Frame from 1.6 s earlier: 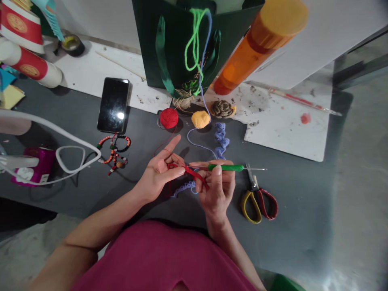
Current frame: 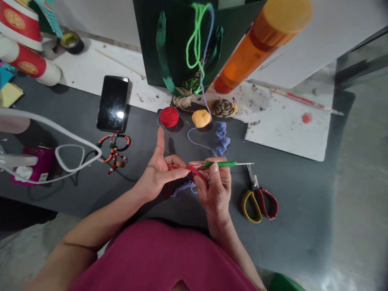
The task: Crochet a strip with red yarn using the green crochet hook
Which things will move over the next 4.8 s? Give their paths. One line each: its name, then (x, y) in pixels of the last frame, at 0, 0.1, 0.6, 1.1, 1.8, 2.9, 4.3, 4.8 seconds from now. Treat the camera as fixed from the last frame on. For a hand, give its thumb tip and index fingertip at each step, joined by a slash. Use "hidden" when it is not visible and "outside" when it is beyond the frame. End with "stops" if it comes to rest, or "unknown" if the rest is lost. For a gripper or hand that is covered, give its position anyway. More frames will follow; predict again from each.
green crochet hook: (219, 164) (221, 164) (228, 165) (230, 167) (229, 167) (215, 188) (218, 172) (209, 189)
left hand: (189, 171)/(158, 131) (190, 173)/(160, 131) (187, 170)/(166, 125) (186, 168)/(167, 125) (186, 168)/(169, 130) (186, 167)/(158, 125) (189, 173)/(183, 139) (190, 169)/(177, 138)
right hand: (211, 162)/(204, 164) (214, 162)/(206, 164) (219, 162)/(212, 167) (218, 165)/(212, 169) (216, 167)/(211, 169) (194, 175)/(192, 170) (209, 168)/(204, 170) (190, 175)/(187, 172)

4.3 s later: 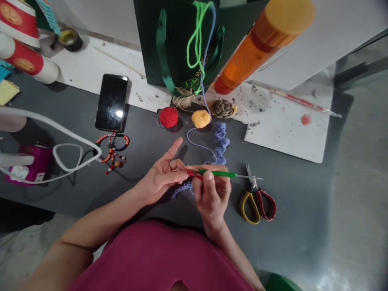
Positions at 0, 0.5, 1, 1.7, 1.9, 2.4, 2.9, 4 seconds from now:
green crochet hook: (218, 174) (208, 191) (224, 175) (218, 169) (217, 168) (224, 164) (229, 168) (211, 189)
left hand: (189, 174)/(183, 139) (189, 170)/(177, 138) (187, 171)/(185, 143) (191, 174)/(188, 144) (190, 173)/(188, 144) (191, 173)/(187, 145) (190, 171)/(187, 145) (189, 172)/(195, 153)
right hand: (209, 170)/(203, 171) (189, 176)/(187, 173) (210, 172)/(206, 170) (207, 166)/(200, 168) (208, 165)/(202, 168) (218, 164)/(207, 167) (219, 166)/(211, 171) (190, 177)/(188, 174)

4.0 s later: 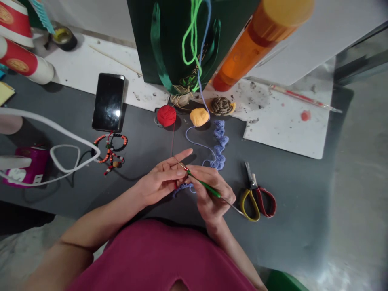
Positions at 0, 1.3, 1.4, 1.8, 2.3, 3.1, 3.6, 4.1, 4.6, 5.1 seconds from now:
green crochet hook: (210, 188) (214, 172) (208, 183) (210, 182) (223, 169) (211, 170) (219, 164) (225, 164) (229, 168) (216, 182)
red crocheted strip: (185, 172) (190, 173) (184, 172) (188, 174) (191, 175) (190, 172) (193, 173) (192, 175) (192, 174) (189, 172)
left hand: (187, 172)/(193, 151) (188, 170)/(187, 148) (189, 171)/(187, 147) (188, 172)/(191, 151) (187, 171)/(191, 149) (190, 175)/(188, 146) (187, 171)/(185, 143) stops
right hand: (189, 176)/(187, 173) (199, 170)/(195, 168) (191, 174)/(188, 171) (194, 176)/(192, 174) (212, 166)/(206, 167) (202, 169)/(197, 169) (214, 161)/(205, 166) (218, 163)/(209, 168) (217, 167)/(212, 170) (195, 175)/(192, 171)

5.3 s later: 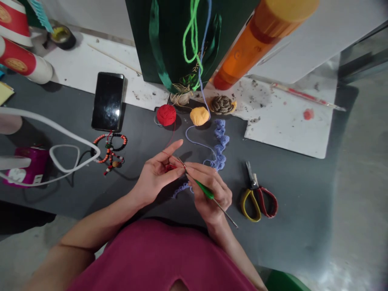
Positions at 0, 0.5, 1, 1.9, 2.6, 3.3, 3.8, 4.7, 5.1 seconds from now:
green crochet hook: (206, 191) (228, 174) (214, 172) (216, 179) (219, 164) (214, 169) (222, 164) (219, 165) (223, 164)
red crocheted strip: (183, 170) (191, 174) (189, 171) (190, 177) (190, 182) (190, 174) stops
left hand: (187, 169)/(184, 141) (185, 168)/(188, 149) (189, 175)/(191, 149) (187, 170)/(191, 151) (187, 177)/(197, 159) (187, 173)/(174, 132) (187, 174)/(179, 134) stops
right hand: (188, 176)/(184, 172) (214, 171)/(208, 169) (202, 169)/(197, 168) (202, 173)/(197, 170) (215, 165)/(203, 166) (207, 168)/(203, 169) (217, 163)/(208, 166) (212, 162)/(205, 166) (217, 162)/(209, 167)

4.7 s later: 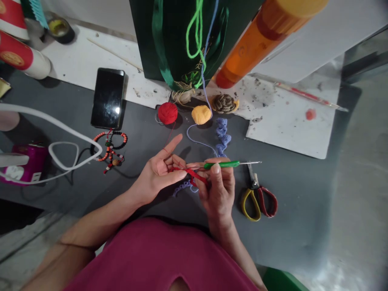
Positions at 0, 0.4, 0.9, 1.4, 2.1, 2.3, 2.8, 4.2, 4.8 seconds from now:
green crochet hook: (222, 165) (226, 164) (233, 172) (210, 194) (229, 167) (219, 171) (213, 182) (221, 165) (231, 170)
left hand: (189, 173)/(183, 135) (188, 172)/(182, 135) (188, 169)/(178, 132) (189, 171)/(180, 135) (187, 170)/(187, 142) (191, 174)/(190, 143) (189, 170)/(189, 145) (189, 170)/(187, 141) (188, 170)/(186, 142)
right hand: (214, 162)/(207, 166) (219, 161)/(211, 166) (216, 170)/(214, 171) (191, 179)/(188, 174) (221, 166)/(212, 169) (208, 168)/(205, 169) (196, 175)/(194, 172) (215, 162)/(206, 167) (218, 168)/(212, 170)

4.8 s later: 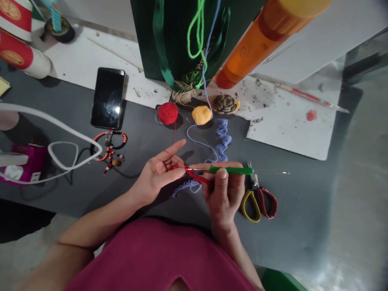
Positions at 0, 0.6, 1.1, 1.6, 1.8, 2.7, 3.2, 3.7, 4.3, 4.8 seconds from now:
green crochet hook: (232, 171) (211, 187) (230, 179) (218, 174) (210, 195) (223, 164) (218, 167) (225, 165) (231, 180) (208, 191)
red crocheted strip: (193, 175) (181, 170) (192, 177) (191, 173) (185, 173) (191, 181) (193, 174) (193, 176) (191, 174) (185, 170)
left hand: (188, 171)/(186, 142) (188, 174)/(185, 141) (187, 170)/(192, 148) (191, 174)/(191, 147) (190, 170)/(189, 145) (189, 178)/(198, 156) (189, 172)/(189, 147) (190, 172)/(190, 147) (185, 170)/(189, 148) (189, 170)/(188, 143)
right hand: (218, 169)/(213, 171) (192, 176)/(187, 172) (216, 176)/(210, 172) (205, 171)/(201, 170) (192, 179)/(189, 174) (218, 164)/(210, 165) (212, 165)/(204, 167) (219, 163)/(210, 167) (211, 176)/(208, 173) (189, 177)/(185, 173)

